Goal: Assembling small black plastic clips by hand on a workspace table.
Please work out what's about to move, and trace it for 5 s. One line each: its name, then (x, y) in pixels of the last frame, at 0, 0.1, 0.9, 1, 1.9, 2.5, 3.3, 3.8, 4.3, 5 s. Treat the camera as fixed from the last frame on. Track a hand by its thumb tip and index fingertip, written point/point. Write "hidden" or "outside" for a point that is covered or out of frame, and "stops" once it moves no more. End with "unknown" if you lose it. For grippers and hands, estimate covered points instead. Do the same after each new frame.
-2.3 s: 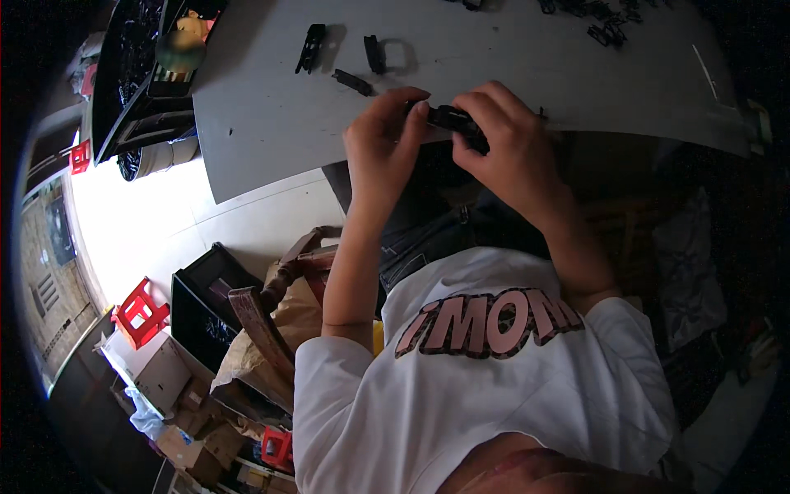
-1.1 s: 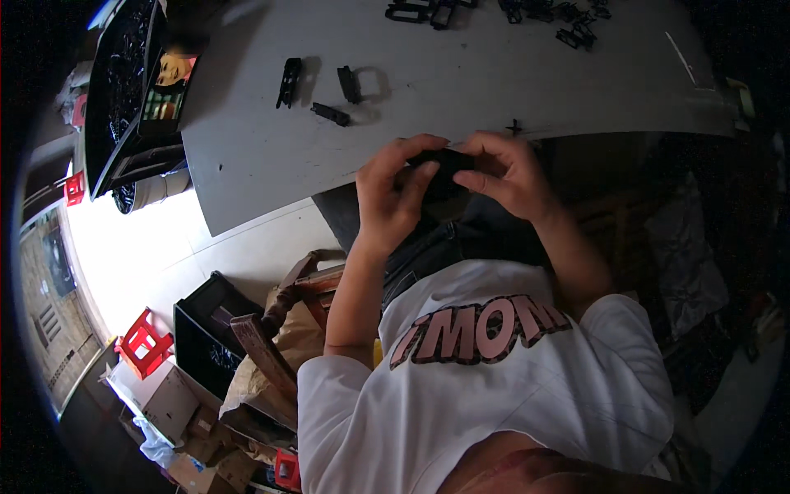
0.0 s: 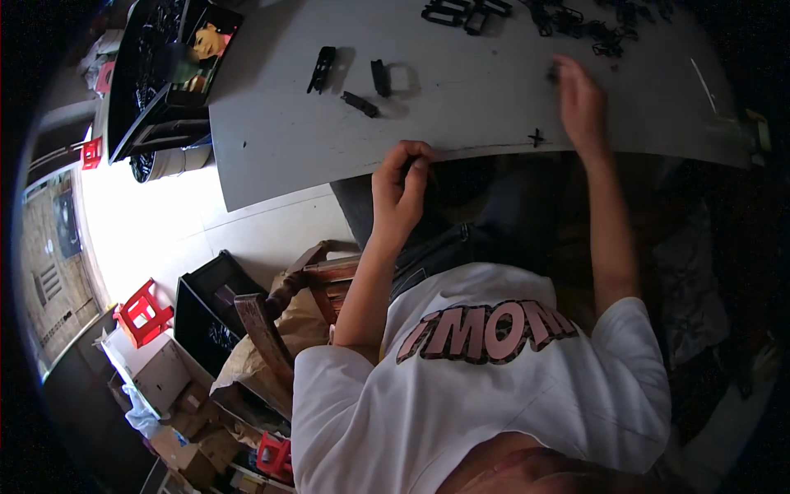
long black clip lever: (322, 69) (322, 69) (302, 86) (375, 109) (445, 132) (431, 124) (463, 173) hidden hidden hidden
black rectangular clip frame: (359, 104) (359, 104) (359, 104) (359, 104) (359, 104) (359, 104) (359, 104) (350, 99) (470, 50) (473, 62)
small black clip insert: (553, 74) (509, 95) (503, 96) (503, 96) (484, 102) (454, 119) hidden hidden hidden hidden
black rectangular clip frame: hidden hidden (475, 52) (532, 66) (507, 103) (470, 123) hidden hidden hidden hidden
left hand: (422, 159)/(433, 155) (411, 158)/(424, 153) (323, 82)/(309, 56) (383, 108)/(377, 77) (431, 119)/(434, 107) (444, 120)/(436, 107) (467, 177)/(469, 154) (457, 196)/(460, 181) (350, 44)/(346, 13) outside
right hand: (556, 69)/(556, 55) (513, 79)/(512, 68) (476, 58)/(473, 51) (526, 65)/(530, 59) (503, 108)/(490, 87) (472, 130)/(462, 106) (522, 141)/(527, 130) (371, 110)/(359, 89) (481, 55)/(476, 38) (489, 68)/(485, 54)

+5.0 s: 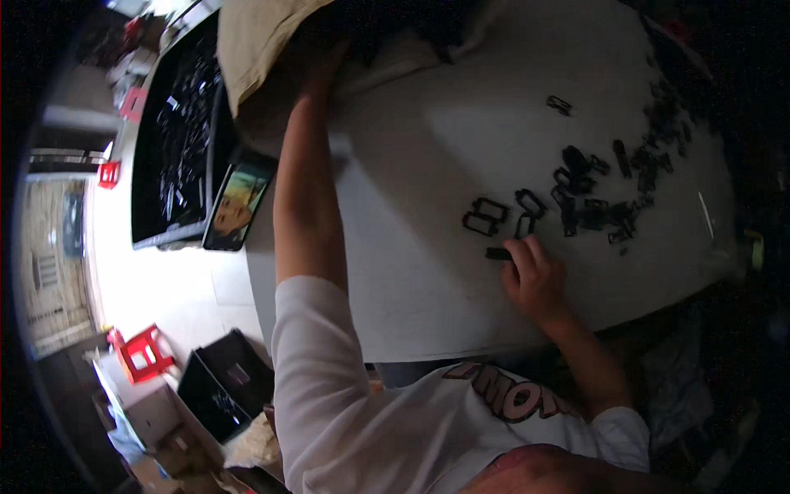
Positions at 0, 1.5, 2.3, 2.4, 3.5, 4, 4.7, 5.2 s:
black rectangular clip frame: (499, 253) (485, 248) (484, 242) (484, 241) (549, 279) (549, 279) (506, 321) (491, 335)
handful of black clip levers: hidden (387, 214) (393, 243) (391, 244) (391, 254) stops
long black clip lever: hidden hidden hidden hidden (452, 326) (463, 333) (469, 330) (470, 333)
small black clip insert: hidden hidden hidden hidden (500, 288) (518, 307) (495, 319) hidden
left hand: (345, 45)/(314, 27) (421, 234)/(406, 215) (422, 272)/(411, 259) (439, 272)/(431, 258) (449, 330)/(450, 319) (458, 340)/(460, 323) (465, 337)/(464, 321) (478, 337)/(478, 321)
right hand: (512, 258)/(510, 244) (608, 228)/(609, 215) (484, 256)/(488, 234) (487, 256)/(491, 231) (507, 295)/(502, 277) (543, 288)/(555, 273) (507, 328)/(507, 313) (498, 342)/(494, 327)

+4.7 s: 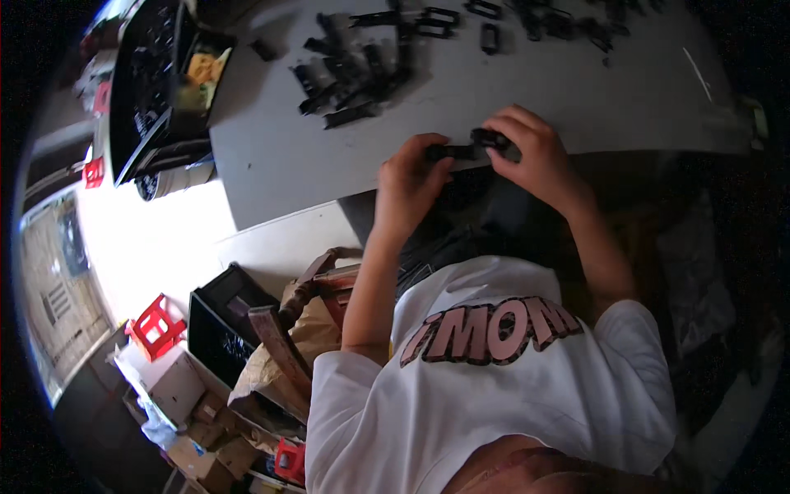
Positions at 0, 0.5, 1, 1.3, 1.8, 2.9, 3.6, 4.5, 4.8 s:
black rectangular clip frame: (492, 138) (478, 153) (480, 156) (474, 165) (479, 170) hidden hidden hidden hidden
long black clip lever: (452, 152) (452, 153) (461, 159) (459, 165) (459, 166) hidden hidden hidden hidden
black rectangular clip frame: (490, 38) (490, 38) (490, 38) (490, 38) (490, 38) (490, 38) (497, 44) (517, 89) (508, 91)
small black clip insert: hidden hidden hidden hidden hidden (566, 34) (504, 87) (497, 84) (497, 85)
long black clip lever: hidden hidden hidden hidden hidden hidden hidden (419, 104) (438, 119)
left hand: (448, 161)/(443, 141) (462, 156)/(459, 138) (470, 169)/(465, 146) (455, 161)/(460, 147) (462, 171)/(464, 145) (422, 163)/(424, 161) (412, 162)/(415, 162) (431, 113)/(418, 96) (437, 124)/(429, 95)
right hand: (496, 149)/(492, 126) (489, 164)/(478, 139) (492, 174)/(480, 149) (492, 180)/(483, 153) (484, 182)/(485, 157) (564, 36)/(567, 24) (506, 44)/(494, 29) (510, 94)/(516, 78) (504, 98)/(511, 84)

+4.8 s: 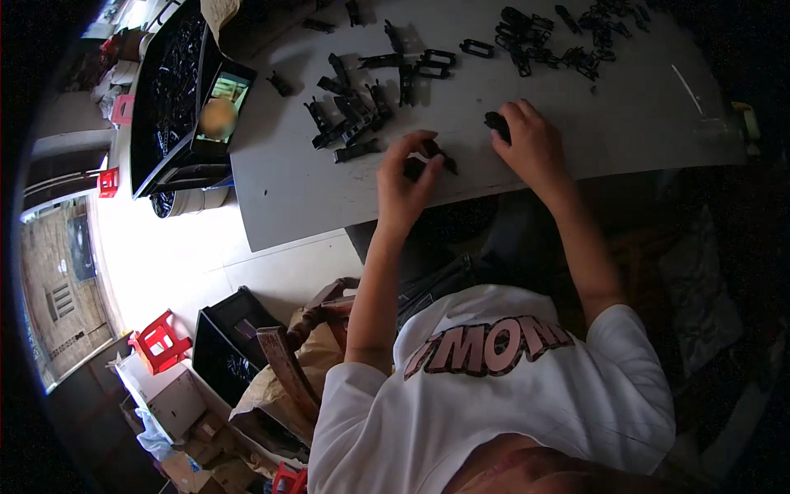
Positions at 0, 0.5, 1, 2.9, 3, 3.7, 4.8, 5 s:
black rectangular clip frame: (499, 125) (470, 157) (477, 153) hidden hidden hidden hidden hidden
long black clip lever: (436, 154) (436, 161) (447, 148) (445, 174) (443, 175) (416, 170) hidden hidden
black rectangular clip frame: (476, 48) (476, 48) (476, 48) (476, 48) (476, 48) (476, 48) (535, 126) (535, 140)
small black clip insert: hidden hidden hidden hidden hidden (501, 115) (491, 132) (491, 132)
long black clip lever: (357, 151) (357, 151) (357, 151) (357, 151) (357, 151) (357, 151) (385, 163) (431, 164)
left hand: (435, 159)/(426, 133) (447, 163)/(443, 145) (462, 155)/(455, 136) (438, 171)/(442, 160) (437, 169)/(441, 162) (431, 170)/(433, 163) (384, 177)/(374, 162) (421, 177)/(415, 157)
right hand: (496, 132)/(503, 118) (477, 162)/(470, 143) (480, 157)/(475, 134) (515, 81)/(527, 75) (516, 77)/(528, 70) (512, 99)/(508, 100) (538, 121)/(536, 106) (539, 132)/(540, 118)

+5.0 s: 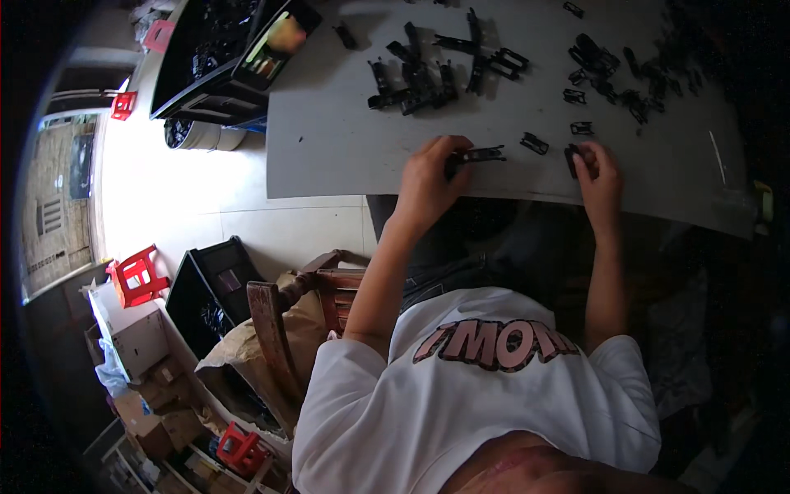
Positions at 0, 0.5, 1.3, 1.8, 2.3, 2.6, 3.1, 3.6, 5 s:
black rectangular clip frame: (574, 161) (541, 145) (485, 158) hidden hidden hidden hidden hidden hidden
long black clip lever: (476, 156) (475, 160) (465, 162) (482, 205) hidden hidden hidden hidden hidden
small black clip insert: (581, 127) (581, 127) (581, 127) (581, 127) (521, 145) (522, 148) (522, 148) (517, 144) hidden
black rectangular clip frame: (512, 59) (512, 59) (512, 59) (512, 59) (512, 59) (500, 55) (568, 147) (529, 153) hidden
long black clip lever: hidden hidden hidden hidden hidden (418, 113) (460, 149) (483, 168) hidden
left hand: (462, 165)/(462, 144) (465, 170)/(470, 148) (478, 169)/(480, 147) (488, 209)/(498, 193) (411, 116)/(404, 95) (412, 125)/(404, 109) (449, 162)/(448, 141) (476, 182)/(477, 160) (375, 116)/(372, 94)
right hand: (577, 154)/(581, 142) (537, 152)/(542, 134) (492, 173)/(491, 153) (549, 163)/(552, 152) (526, 141)/(531, 131) (494, 75)/(500, 66) (560, 147)/(569, 131) (523, 157)/(531, 141) (534, 129)/(530, 116)

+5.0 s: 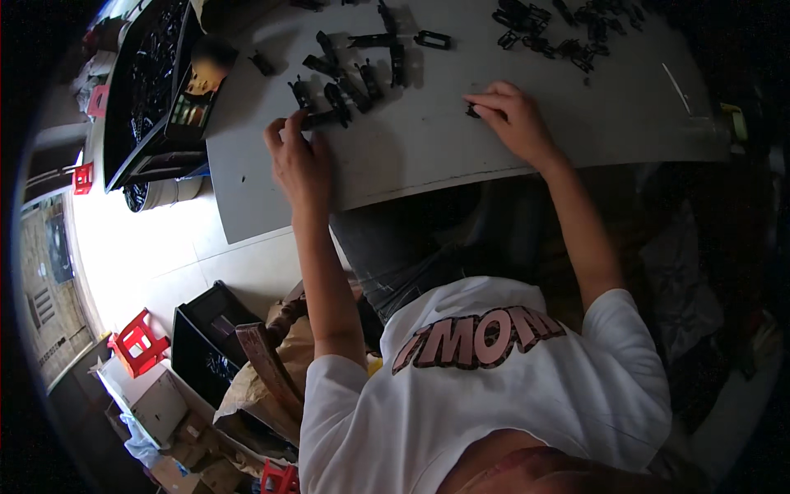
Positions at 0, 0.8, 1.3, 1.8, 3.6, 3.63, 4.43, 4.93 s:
black rectangular clip frame: (432, 40) (432, 40) (432, 40) (432, 40) (432, 40) (432, 40) (429, 43) (531, 89)
long black clip lever: (317, 120) (418, 144) (436, 149) (423, 139) (415, 150) (414, 150) (355, 180) (440, 87)
black rectangular clip frame: hidden (492, 46) (492, 110) (474, 113) (441, 159) (440, 159) hidden hidden
left hand: (311, 135)/(303, 114) (409, 161)/(407, 140) (427, 163)/(426, 142) (418, 143)/(418, 133) (426, 153)/(425, 137) (421, 151)/(419, 135) (341, 156)/(351, 153) (461, 86)/(453, 70)
right hand: (477, 106)/(471, 94) (503, 50)/(502, 35) (499, 114)/(499, 97) (472, 125)/(468, 103) (456, 170)/(451, 176) (452, 168)/(448, 174) (435, 51)/(436, 38) (524, 86)/(528, 76)

